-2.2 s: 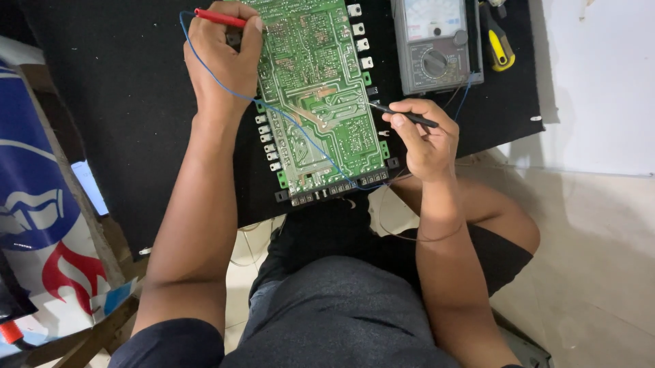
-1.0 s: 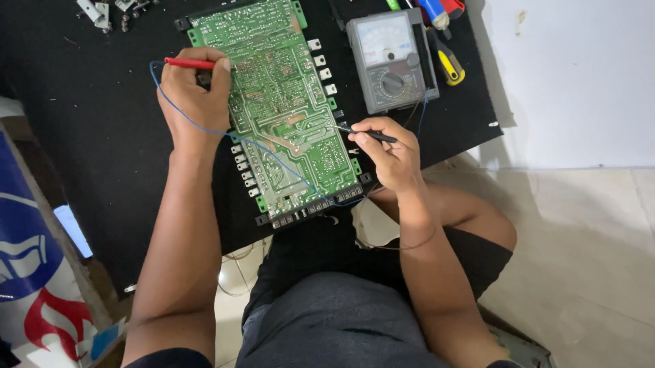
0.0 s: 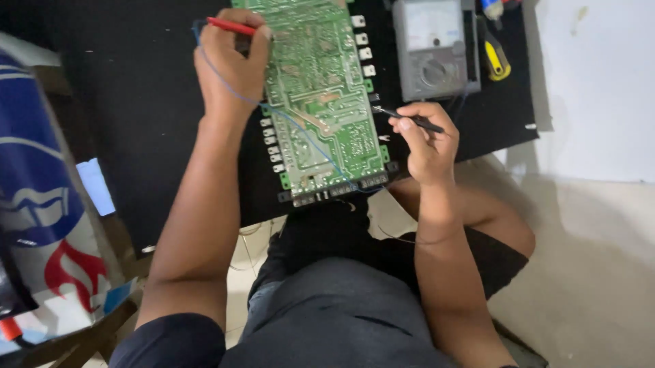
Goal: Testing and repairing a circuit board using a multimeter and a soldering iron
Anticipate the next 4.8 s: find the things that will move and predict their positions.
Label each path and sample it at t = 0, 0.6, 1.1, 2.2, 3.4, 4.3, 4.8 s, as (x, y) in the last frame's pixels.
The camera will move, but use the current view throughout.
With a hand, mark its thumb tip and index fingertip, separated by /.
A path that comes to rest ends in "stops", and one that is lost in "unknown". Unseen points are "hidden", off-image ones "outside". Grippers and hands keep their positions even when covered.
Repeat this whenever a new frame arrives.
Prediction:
red multimeter probe: (234, 27) (236, 28) (239, 28) (247, 36) (236, 19) (229, 18) (227, 18)

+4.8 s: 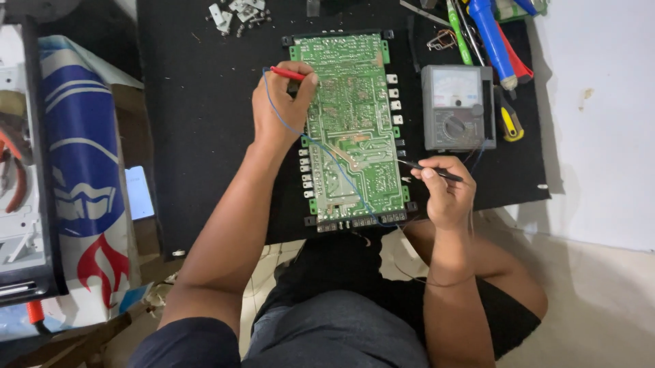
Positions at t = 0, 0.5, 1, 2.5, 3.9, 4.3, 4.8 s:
red multimeter probe: (290, 75) (262, 61) (269, 78) (352, 115) (374, 133) stops
black multimeter probe: (435, 171) (437, 170) (433, 170) (449, 165) (423, 142) stops
left hand: (312, 80)/(308, 76) (281, 57)/(282, 49) (291, 73)/(290, 69) (363, 121)/(363, 112) (383, 133)/(391, 122) (385, 138)/(392, 126) (385, 139)/(390, 128)
right hand: (428, 172)/(427, 165) (428, 169)/(427, 163) (428, 174)/(428, 161) (441, 165)/(443, 157) (420, 149)/(421, 135) stops

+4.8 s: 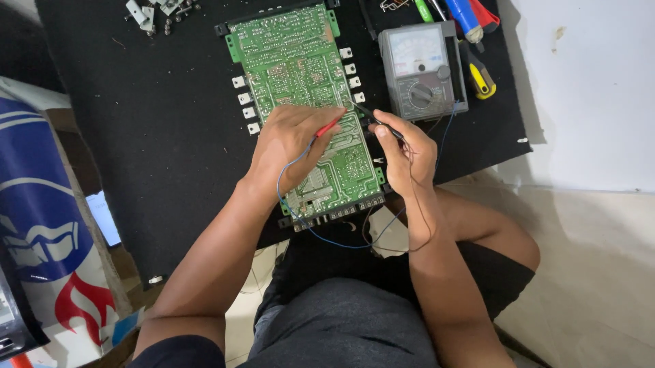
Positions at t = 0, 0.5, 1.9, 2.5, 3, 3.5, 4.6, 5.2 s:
red multimeter probe: (327, 127) (327, 128) (327, 126) (326, 127) (326, 126) (332, 121) (252, 68) (191, 55)
black multimeter probe: (381, 123) (380, 124) (388, 127) (385, 124) (387, 125) (384, 119) (408, 119) (412, 129)
left hand: (338, 128)/(342, 113) (337, 127)/(343, 115) (339, 123)/(343, 110) (339, 123)/(343, 111) (340, 123)/(343, 111) (337, 124)/(345, 108) (260, 66)/(266, 60) (197, 48)/(201, 52)
right hand: (378, 127)/(375, 112) (377, 129)/(374, 114) (381, 130)/(378, 118) (381, 128)/(379, 116) (384, 128)/(379, 116) (386, 126)/(384, 113) (402, 122)/(407, 112) (406, 130)/(411, 124)

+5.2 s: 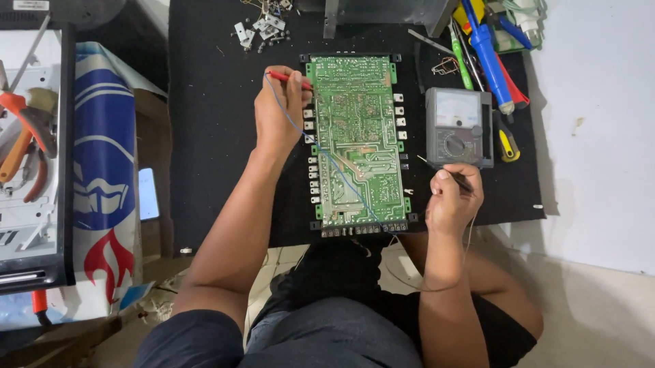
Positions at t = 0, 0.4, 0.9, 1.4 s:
left hand: (297, 76)/(297, 79) (308, 90)/(303, 84) stops

